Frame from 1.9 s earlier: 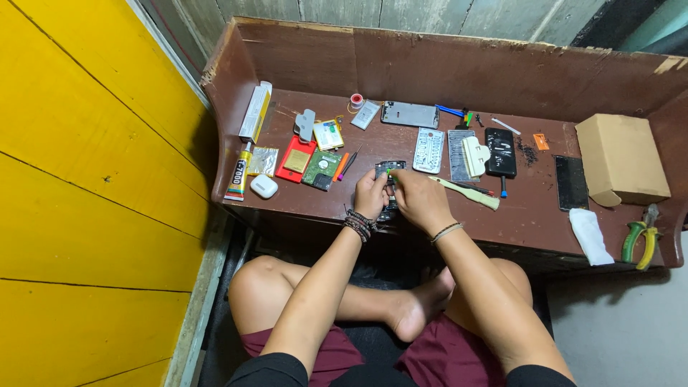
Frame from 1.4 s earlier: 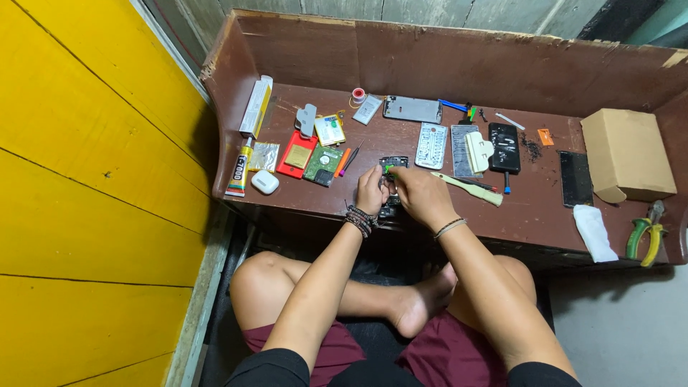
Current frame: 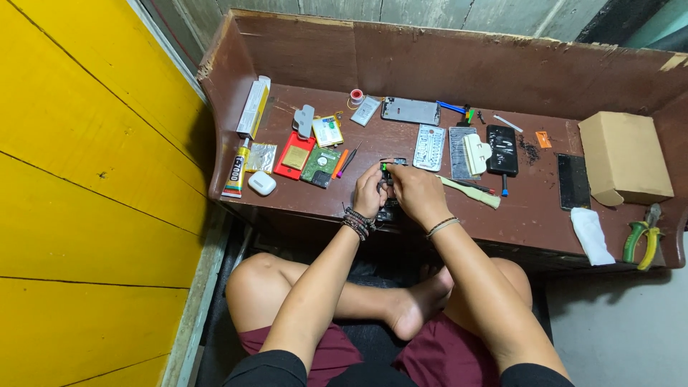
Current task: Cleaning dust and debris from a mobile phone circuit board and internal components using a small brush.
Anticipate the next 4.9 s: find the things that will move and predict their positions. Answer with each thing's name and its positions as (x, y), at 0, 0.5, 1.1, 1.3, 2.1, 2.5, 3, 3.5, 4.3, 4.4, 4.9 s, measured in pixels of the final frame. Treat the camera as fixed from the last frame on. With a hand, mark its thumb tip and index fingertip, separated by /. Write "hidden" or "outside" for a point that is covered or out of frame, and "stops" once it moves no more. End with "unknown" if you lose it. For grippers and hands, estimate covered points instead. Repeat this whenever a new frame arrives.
small green brush: (387, 170) (388, 171) (396, 167) (395, 168) (400, 168) (396, 168) (396, 169) (395, 168) (394, 175) (397, 170) (413, 158)
left hand: (378, 171)/(387, 159) (382, 171)/(387, 164) (389, 182)/(389, 166) (391, 181)/(392, 174) (392, 178)/(390, 167) (391, 178)/(391, 169) (391, 180)/(391, 168) (390, 179)/(391, 168) (383, 172)/(387, 177) stops
right hand: (397, 176)/(389, 169) (399, 179)/(391, 170) (403, 182)/(396, 166) (404, 182)/(397, 165) (406, 180)/(401, 166) (406, 181)/(400, 168) (408, 178)/(401, 172) (406, 178)/(401, 171) (404, 184)/(397, 173) (407, 181)/(401, 170) (410, 165)/(412, 165)

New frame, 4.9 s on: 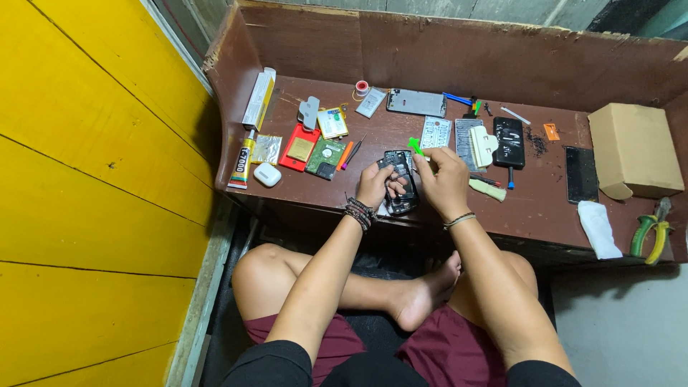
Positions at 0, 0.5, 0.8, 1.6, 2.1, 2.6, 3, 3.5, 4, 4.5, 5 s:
small green brush: (418, 149) (417, 161) (417, 163) (417, 168) (420, 165) (421, 163) (420, 167) (416, 167) (412, 169) (413, 167) (417, 164)
right hand: (416, 157)/(418, 157) (410, 163)/(414, 159) (410, 164)/(412, 161) (411, 169)/(404, 163) (415, 165)/(407, 161) (417, 166)/(411, 161) (413, 168)/(409, 164) (411, 167)/(406, 164) (407, 170)/(403, 166) (407, 169)/(404, 166) (414, 165)/(409, 162)

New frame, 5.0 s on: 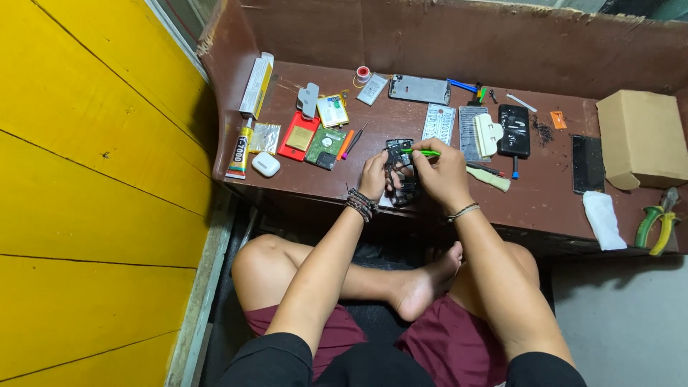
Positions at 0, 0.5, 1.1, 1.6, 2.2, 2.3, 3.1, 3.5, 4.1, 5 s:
small green brush: (421, 153) (423, 153) (420, 158) (422, 158) (416, 158) (413, 161) (411, 164) (407, 163) (406, 170) (411, 171)
right hand: (418, 154)/(413, 150) (417, 155)/(413, 151) (414, 160)/(411, 157) (417, 160)/(415, 157) (411, 161)/(408, 158) (409, 162)/(406, 160) (405, 165)/(404, 162) (406, 167)/(401, 162) stops

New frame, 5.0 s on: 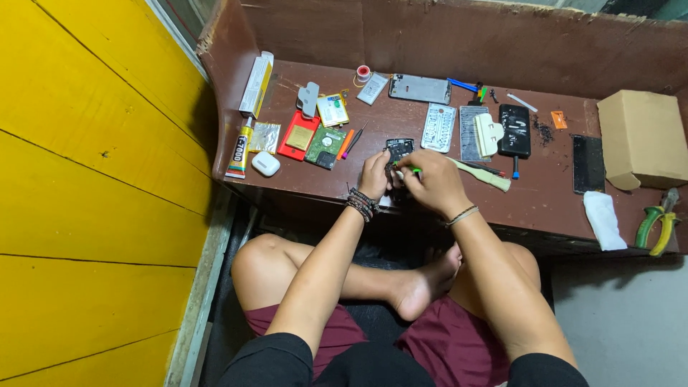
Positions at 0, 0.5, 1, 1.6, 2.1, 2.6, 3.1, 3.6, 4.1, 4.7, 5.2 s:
black phone inner frame: (394, 169) (393, 168) (394, 167) (395, 165) (397, 163) (397, 162) (399, 160) (402, 162) (402, 161) stops
left hand: (385, 150)/(396, 163) (386, 150)/(394, 165) (385, 149)/(394, 163) (384, 149)/(394, 161) (383, 148)/(392, 160) (382, 148)/(392, 160) (382, 148)/(392, 158) (383, 147)/(394, 159) (383, 146)/(395, 156) (388, 148)/(396, 150) (398, 164)/(399, 166)
right hand: (407, 171)/(403, 166) (402, 171)/(397, 166) (401, 168)/(397, 163) (404, 163)/(401, 163) (403, 171)/(400, 168) (402, 173)/(401, 172) (404, 176)/(402, 175) (405, 184)/(405, 183) (406, 185)/(408, 186) (406, 185)/(408, 185) (411, 184)/(410, 179)

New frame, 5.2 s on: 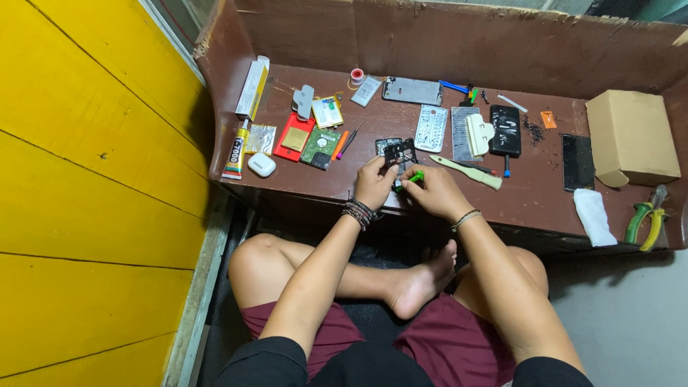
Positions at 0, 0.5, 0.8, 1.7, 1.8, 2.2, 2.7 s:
small green brush: (410, 181) (431, 171) (426, 170) (414, 174) (417, 172) (415, 173) (411, 184)
black phone inner frame: (401, 160) (396, 157) (399, 157) (387, 152) stops
left hand: (393, 166)/(395, 169) (391, 163)/(392, 163) (394, 162)/(392, 164) (378, 154)/(378, 150) stops
right hand: (406, 186)/(405, 182) (423, 175)/(422, 171) (420, 174)/(418, 169) (411, 178)/(405, 173) (412, 178)/(407, 172) (410, 178)/(405, 173) (410, 186)/(404, 180)

